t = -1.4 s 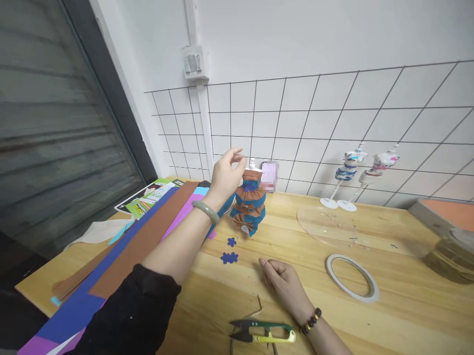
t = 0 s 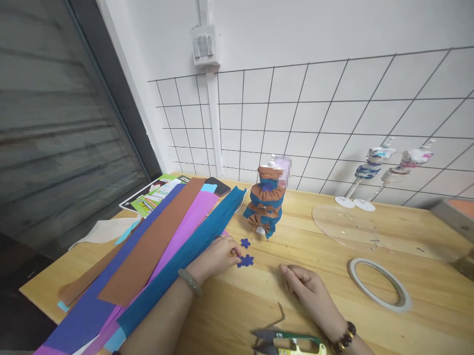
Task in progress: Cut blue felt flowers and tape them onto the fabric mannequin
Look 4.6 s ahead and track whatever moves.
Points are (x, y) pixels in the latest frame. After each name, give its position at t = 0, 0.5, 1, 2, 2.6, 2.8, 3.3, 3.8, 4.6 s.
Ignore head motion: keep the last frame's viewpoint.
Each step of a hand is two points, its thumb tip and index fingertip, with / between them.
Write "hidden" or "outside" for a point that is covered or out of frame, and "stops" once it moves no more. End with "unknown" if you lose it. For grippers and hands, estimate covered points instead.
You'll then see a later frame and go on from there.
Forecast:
green and yellow thread snips: (287, 343) (287, 343) (287, 343) (310, 279) (304, 270) stops
thin white tape roll: hidden hidden hidden (277, 354) (262, 326) (265, 316) (276, 317) (271, 324) (265, 328)
left hand: (239, 258)/(242, 258) (248, 257)/(246, 260) (244, 265)/(246, 248) (272, 302)/(261, 289) (274, 305)/(275, 306) (274, 292)/(275, 294) (281, 303)/(294, 285) (292, 302)/(293, 304) (287, 274)/(296, 309)
right hand: (281, 267)/(295, 292) (281, 268)/(294, 292) (276, 272)/(292, 295) (319, 291)/(327, 303) (292, 287)/(284, 296) (294, 291)/(288, 301) (293, 287)/(292, 303) (293, 292)/(294, 307) (289, 285)/(291, 298)

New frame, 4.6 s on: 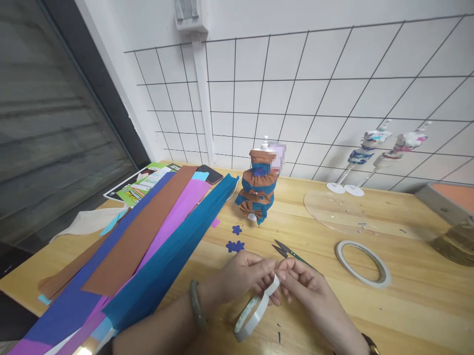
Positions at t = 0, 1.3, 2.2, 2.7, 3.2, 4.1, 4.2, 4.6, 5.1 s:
green and yellow thread snips: (293, 254) (293, 254) (293, 254) (293, 254) (293, 254) (283, 252) (284, 252) (294, 260) (279, 270)
thin white tape roll: (253, 313) (255, 314) (250, 310) (246, 303) (249, 304) (246, 302) stops
left hand: (277, 260)/(283, 292) (272, 262)/(271, 274) (274, 261)/(270, 272) (269, 258)/(266, 270) (269, 259)/(265, 253) (270, 267)/(267, 269) (268, 265)/(266, 267) (268, 267)/(264, 262) (266, 268)/(264, 261)
right hand: (277, 270)/(279, 281) (276, 280)/(270, 277) (276, 284)/(262, 281) (276, 284)/(260, 275) (275, 283)/(263, 271) (283, 270)/(280, 244) (287, 266)/(283, 248) (302, 264)/(289, 252) (279, 275)/(277, 287)

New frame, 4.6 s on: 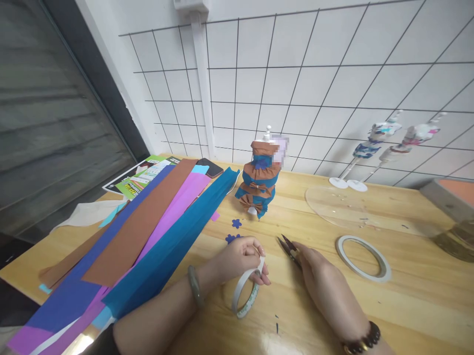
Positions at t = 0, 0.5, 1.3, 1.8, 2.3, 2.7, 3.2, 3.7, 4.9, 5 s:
green and yellow thread snips: (295, 254) (280, 265) (295, 264) (291, 258) (279, 272) (277, 274) (283, 271) (294, 249) (300, 248) (300, 248)
thin white tape roll: (247, 292) (246, 291) (249, 304) (246, 297) (247, 306) (247, 309) (247, 305) (253, 291) (280, 292) (280, 292)
left hand: (267, 261)/(263, 256) (266, 261)/(263, 255) (276, 277)/(275, 268) (271, 268)/(269, 258) (273, 279)/(274, 266) (271, 280)/(274, 269) (271, 275)/(274, 254) (269, 259)/(261, 220) (276, 268)/(284, 258) (276, 272)/(285, 263)
right hand: (302, 258)/(289, 246) (279, 268)/(276, 280) (275, 266)/(276, 262) (292, 260)/(282, 270) (281, 274)/(266, 286) (279, 276)/(270, 297) (283, 274)/(272, 265) (295, 257)/(293, 247) (288, 267)/(284, 254) (287, 270)/(282, 255)

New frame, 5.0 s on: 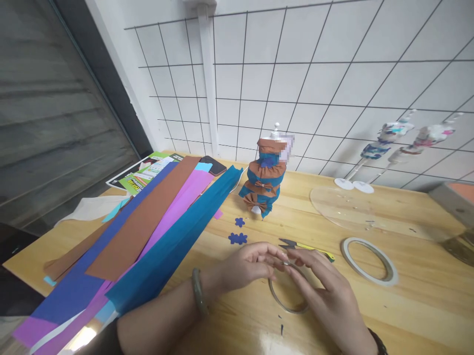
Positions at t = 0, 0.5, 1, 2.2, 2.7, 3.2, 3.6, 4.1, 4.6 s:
left hand: (281, 272)/(290, 263) (280, 282)/(290, 266) (284, 281)/(289, 272) (282, 270)/(284, 282) (280, 266)/(288, 273) (280, 271)/(286, 284) (283, 274)/(296, 278) (292, 287)/(298, 297) (296, 296)/(298, 313)
right hand: (292, 271)/(287, 255) (293, 271)/(288, 267) (293, 276)/(287, 275) (289, 278)/(279, 273) (288, 277)/(278, 268) (291, 277)/(276, 261) (291, 274)/(275, 263) (289, 275)/(281, 273) (285, 278)/(285, 284)

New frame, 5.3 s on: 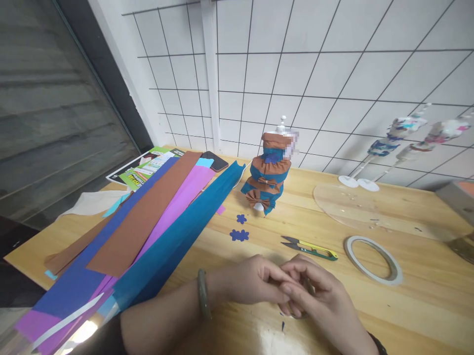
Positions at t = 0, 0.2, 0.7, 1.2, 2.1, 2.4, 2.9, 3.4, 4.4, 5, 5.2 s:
blue felt flower: (235, 235) (235, 235) (235, 235) (235, 235) (236, 236) (236, 235) (258, 242) (278, 264) (274, 254) stops
left hand: (302, 299)/(305, 306) (297, 288)/(302, 300) (293, 286)/(304, 287) (284, 267)/(291, 266) (232, 232)/(234, 235) (233, 233)/(233, 236) (260, 248)/(254, 239) (282, 272)/(281, 247) (275, 253)/(270, 227) stops
right hand: (284, 278)/(282, 278) (292, 270)/(285, 274) (295, 263)/(284, 271) (293, 271)/(288, 270) (295, 262)/(288, 271) (291, 262)/(284, 268) (286, 267)/(285, 253) (284, 267)/(286, 244) (287, 268)/(281, 249) (292, 274)/(274, 248) (290, 274)/(272, 249)

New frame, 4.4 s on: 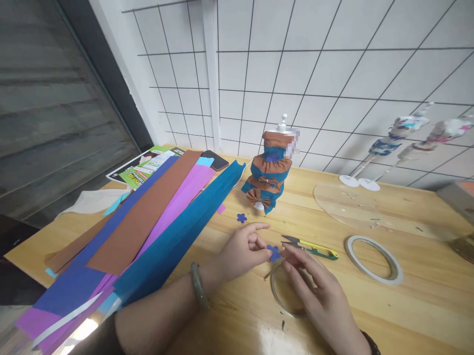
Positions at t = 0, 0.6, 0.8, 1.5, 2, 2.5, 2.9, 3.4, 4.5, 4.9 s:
blue felt flower: (274, 253) (272, 252) (272, 252) (272, 253) (274, 254) (277, 259) (277, 261) stops
left hand: (275, 252)/(270, 226) (277, 249)/(271, 228) (276, 250)/(271, 229) (276, 253)/(273, 231) (277, 258)/(274, 231) (282, 264)/(278, 236) (282, 266)/(281, 240) stops

